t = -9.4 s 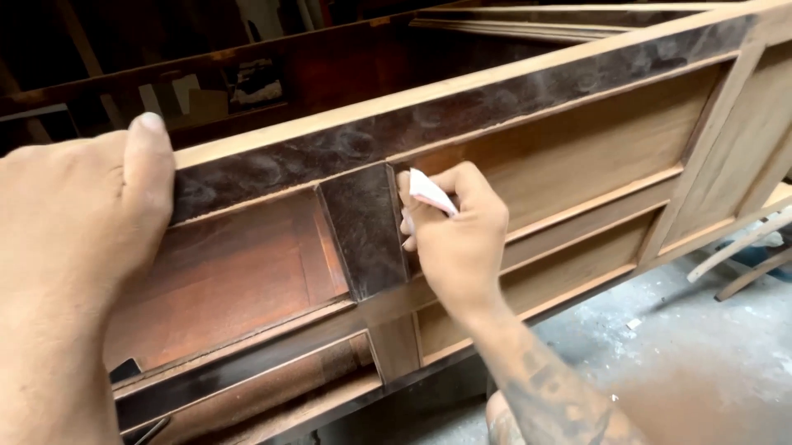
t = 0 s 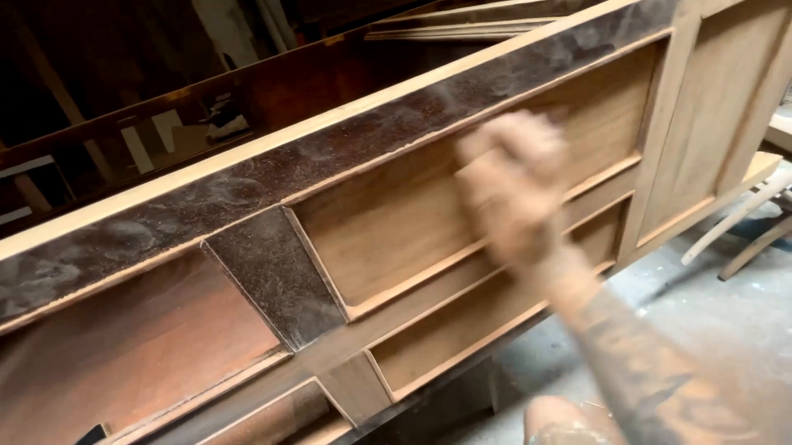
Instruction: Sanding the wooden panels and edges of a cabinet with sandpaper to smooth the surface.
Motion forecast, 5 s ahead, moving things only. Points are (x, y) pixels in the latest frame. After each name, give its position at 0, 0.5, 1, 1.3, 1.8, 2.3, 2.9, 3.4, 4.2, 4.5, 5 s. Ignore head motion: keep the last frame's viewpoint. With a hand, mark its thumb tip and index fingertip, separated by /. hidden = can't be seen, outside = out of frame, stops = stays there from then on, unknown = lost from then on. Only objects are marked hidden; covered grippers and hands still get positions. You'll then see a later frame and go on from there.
larger pinkish-white sandpaper sheet: hidden hidden hidden outside outside outside outside outside outside outside (526, 441)

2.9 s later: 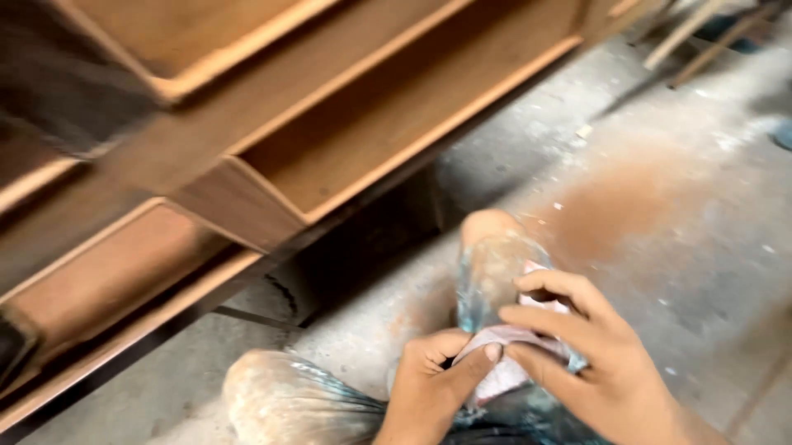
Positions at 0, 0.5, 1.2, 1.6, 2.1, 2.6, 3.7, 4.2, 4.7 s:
larger pinkish-white sandpaper sheet: (505, 358) (420, 335) (437, 369) (445, 381) (409, 268) (231, 214) outside outside outside
left hand: (500, 348)/(480, 383) (425, 334)/(412, 376) (440, 378)/(422, 392) (446, 398)/(462, 381) (382, 303)/(376, 314) (200, 246)/(111, 327) outside outside outside
right hand: (516, 350)/(508, 317) (453, 358)/(424, 293) (455, 380)/(449, 365) (449, 365)/(438, 348) (439, 254)/(429, 262) (274, 251)/(259, 225) outside outside outside

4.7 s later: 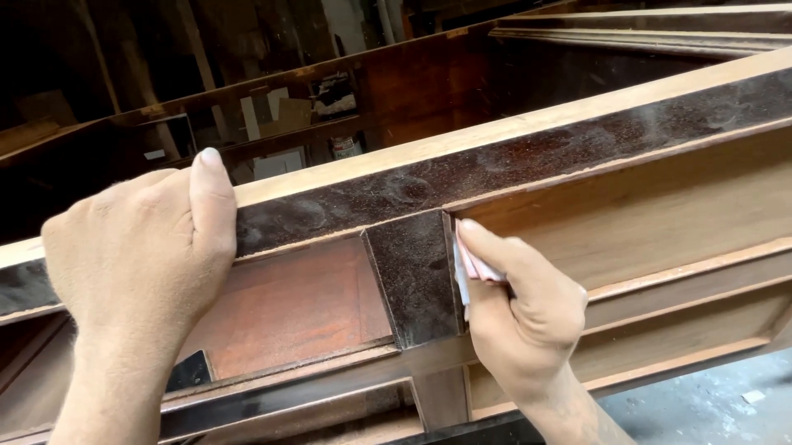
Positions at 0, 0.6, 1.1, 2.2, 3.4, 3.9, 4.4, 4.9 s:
larger pinkish-white sandpaper sheet: (471, 265) (472, 267) (471, 258) (486, 261) (468, 242) (455, 246) (454, 245) (491, 239)
right hand: (466, 255)/(470, 232) (471, 257)/(469, 234) (473, 247)/(468, 224) (490, 255)/(481, 227) (474, 221)/(477, 225) (450, 222)/(493, 246) (453, 231)/(480, 236) (505, 219)/(487, 214)

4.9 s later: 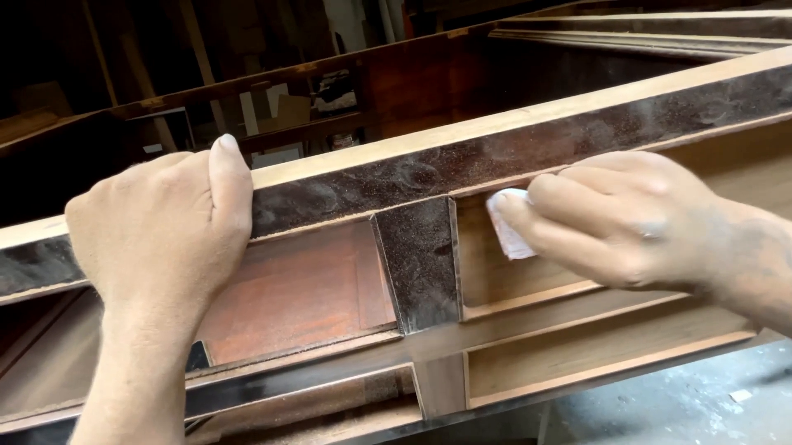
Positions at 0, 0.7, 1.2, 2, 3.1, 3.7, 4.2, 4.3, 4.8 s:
larger pinkish-white sandpaper sheet: (510, 225) (485, 234) (499, 228) (497, 230) (525, 219) (512, 223) (488, 229) (543, 217) (474, 233)
right hand: (525, 206)/(506, 200) (488, 213)/(494, 210) (524, 201)/(504, 207) (524, 217)/(494, 210) (537, 205)/(523, 200) (526, 213)/(511, 204) (475, 220)/(489, 212) (570, 198)/(543, 193) (475, 211)/(479, 216)

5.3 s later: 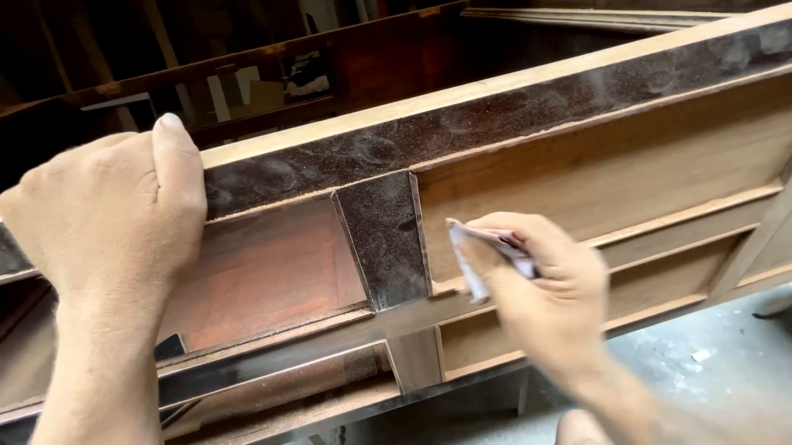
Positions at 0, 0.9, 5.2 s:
larger pinkish-white sandpaper sheet: (483, 253) (441, 239) (448, 312)
left hand: (146, 122)/(149, 220) (139, 128)/(139, 219) (153, 343)/(142, 348)
right hand: (460, 251)/(467, 233) (420, 225)/(425, 217) (475, 338)/(435, 292)

